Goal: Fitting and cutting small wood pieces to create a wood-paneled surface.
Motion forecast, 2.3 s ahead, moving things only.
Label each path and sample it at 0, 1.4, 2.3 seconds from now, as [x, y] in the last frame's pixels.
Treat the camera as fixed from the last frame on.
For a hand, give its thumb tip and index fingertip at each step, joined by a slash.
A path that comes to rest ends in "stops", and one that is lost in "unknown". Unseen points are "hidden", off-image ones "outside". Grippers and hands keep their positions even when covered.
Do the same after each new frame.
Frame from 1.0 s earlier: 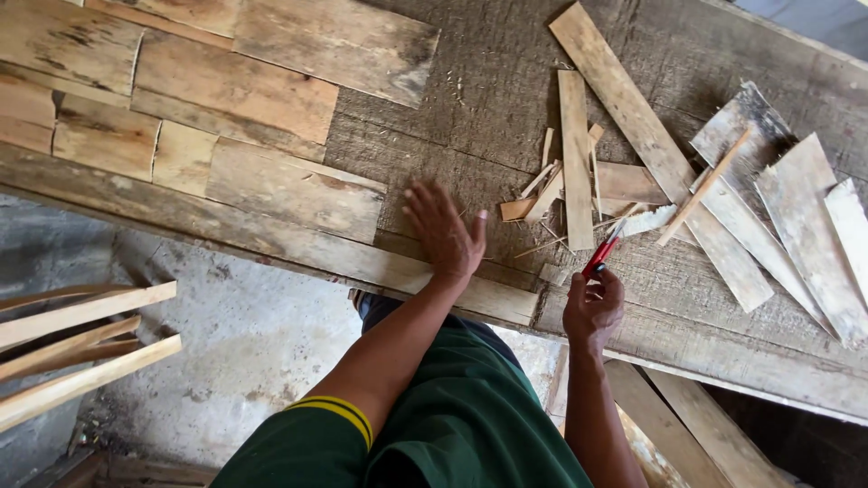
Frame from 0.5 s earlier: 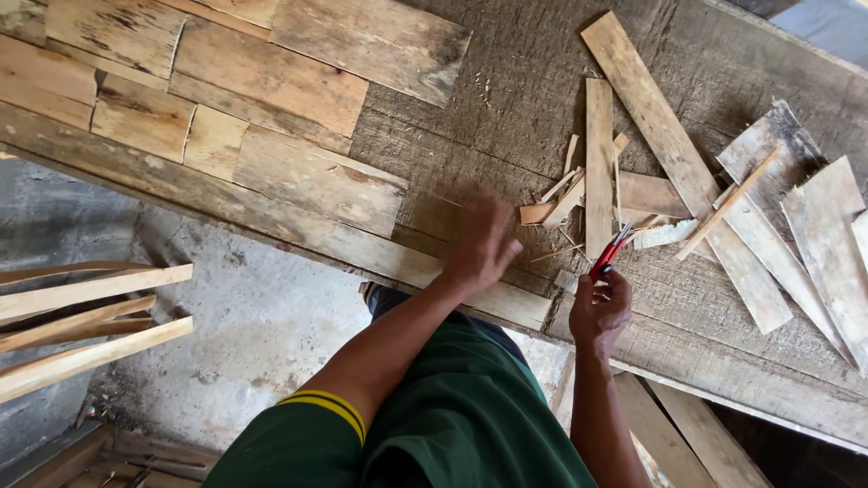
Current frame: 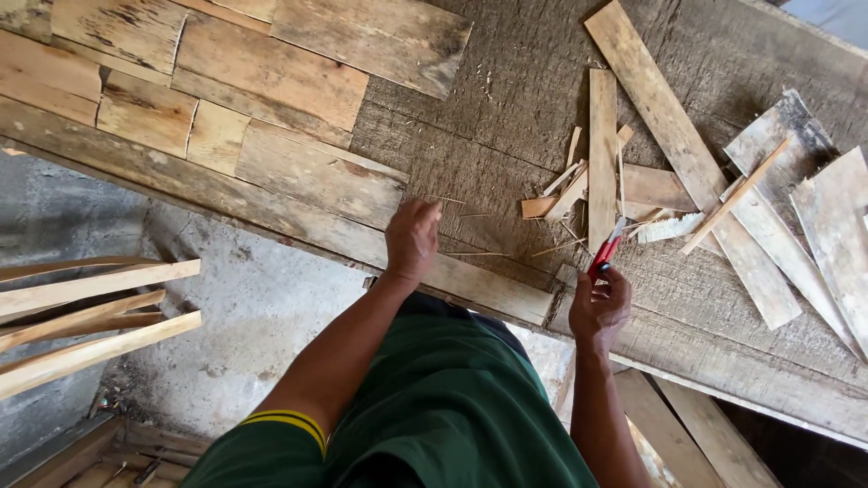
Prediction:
left hand: [432, 212]/[438, 202] [443, 194]/[437, 204] [475, 243]/[470, 243]

